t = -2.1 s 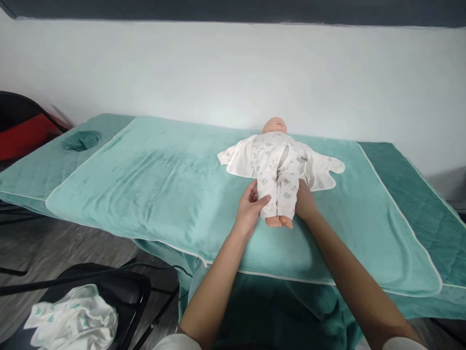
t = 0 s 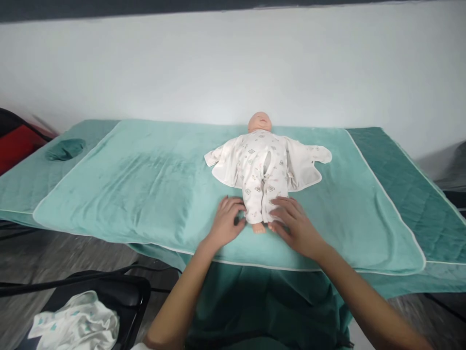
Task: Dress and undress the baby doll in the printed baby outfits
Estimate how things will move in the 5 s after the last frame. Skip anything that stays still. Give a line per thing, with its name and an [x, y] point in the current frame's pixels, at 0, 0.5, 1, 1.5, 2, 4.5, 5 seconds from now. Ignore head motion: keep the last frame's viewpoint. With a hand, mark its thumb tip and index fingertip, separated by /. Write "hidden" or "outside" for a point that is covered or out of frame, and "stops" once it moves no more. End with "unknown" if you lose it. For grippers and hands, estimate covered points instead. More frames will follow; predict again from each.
white printed baby pants: [265, 181] [264, 184] [265, 188] [264, 180] [265, 186] [261, 191] [261, 191]
left hand: [242, 217]/[246, 211] [248, 219]/[248, 223] [243, 231]/[244, 228] [278, 224]/[277, 215] [270, 235]/[276, 234] [219, 178]/[220, 174] [219, 177]/[212, 170]
right hand: [276, 221]/[271, 216] [256, 224]/[256, 220] [268, 229]/[268, 232] [286, 223]/[281, 222] [288, 235]/[285, 236] unknown

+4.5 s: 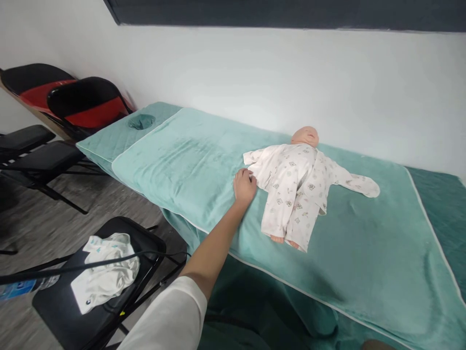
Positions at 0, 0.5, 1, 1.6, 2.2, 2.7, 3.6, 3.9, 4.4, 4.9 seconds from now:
white printed baby shirt: [301, 158] [301, 158] [301, 158] [295, 161] [295, 176] [296, 177] stops
left hand: [252, 178]/[253, 174] [252, 176]/[247, 169] [252, 176]/[250, 175] [273, 172]/[272, 173] [300, 141]/[304, 139] [303, 141]/[305, 143] [311, 142]/[311, 143] [308, 146]/[310, 142] [303, 146]/[310, 145] [303, 145]/[309, 146]

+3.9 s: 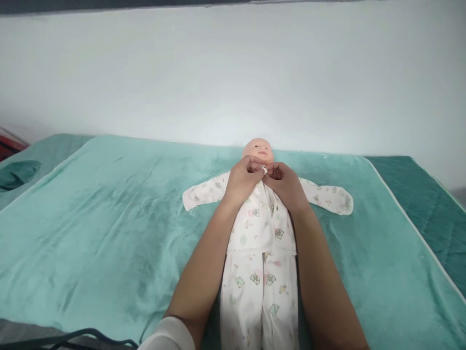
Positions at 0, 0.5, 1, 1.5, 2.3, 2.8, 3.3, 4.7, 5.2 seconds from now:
left hand: [264, 171]/[264, 164] [257, 171]/[265, 168] [256, 170]/[265, 170] [256, 186]/[262, 173] [259, 185]/[260, 186] [258, 183]/[260, 189] [258, 185]/[260, 190] [262, 209]/[264, 209] [264, 207]/[263, 205]
right hand: [263, 176]/[264, 171] [266, 175]/[265, 173] [265, 178]/[259, 177] [267, 199]/[272, 196] [269, 183]/[266, 187] [261, 191]/[263, 188] [257, 197]/[261, 189] [264, 205]/[269, 217] [267, 197]/[270, 214]

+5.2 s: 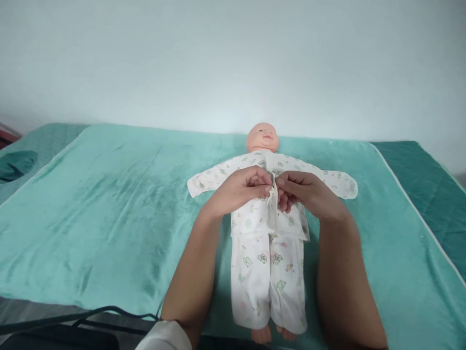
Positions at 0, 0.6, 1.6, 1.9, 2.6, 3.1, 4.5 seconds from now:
left hand: [273, 189]/[272, 188] [274, 192]/[268, 189] [271, 196]/[273, 194] [274, 197]/[272, 200] [263, 177]/[265, 175] [212, 188]/[208, 171] outside
right hand: [277, 179]/[279, 197] [275, 181]/[275, 190] [287, 166]/[286, 169] [277, 168]/[276, 171] [289, 163]/[286, 163] [335, 193]/[334, 182] [313, 268]/[306, 251]

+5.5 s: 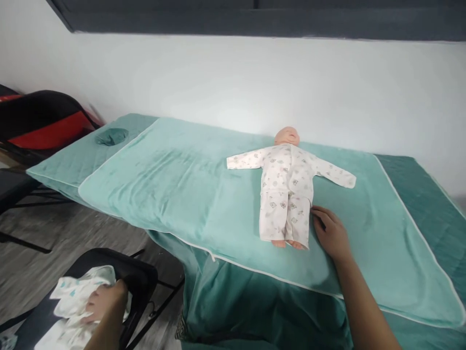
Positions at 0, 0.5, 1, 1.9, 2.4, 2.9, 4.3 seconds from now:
crumpled white outfit with teal print: [84, 303] [67, 282] [37, 243] [284, 207] [400, 210] [377, 229] [387, 253]
right hand: [315, 218]/[309, 212] [316, 220]/[309, 213] [318, 227]/[313, 218] [318, 228]/[341, 202] [440, 221]/outside [361, 215]/[365, 201] [294, 150]/[292, 146]

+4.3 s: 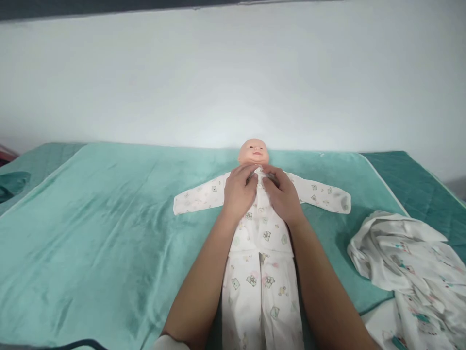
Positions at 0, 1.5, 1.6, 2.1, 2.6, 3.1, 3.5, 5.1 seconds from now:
white printed baby shirt: [259, 211] [247, 218] stops
left hand: [254, 175]/[263, 167] outside unknown
right hand: [266, 179]/[262, 171] outside outside outside outside outside outside outside

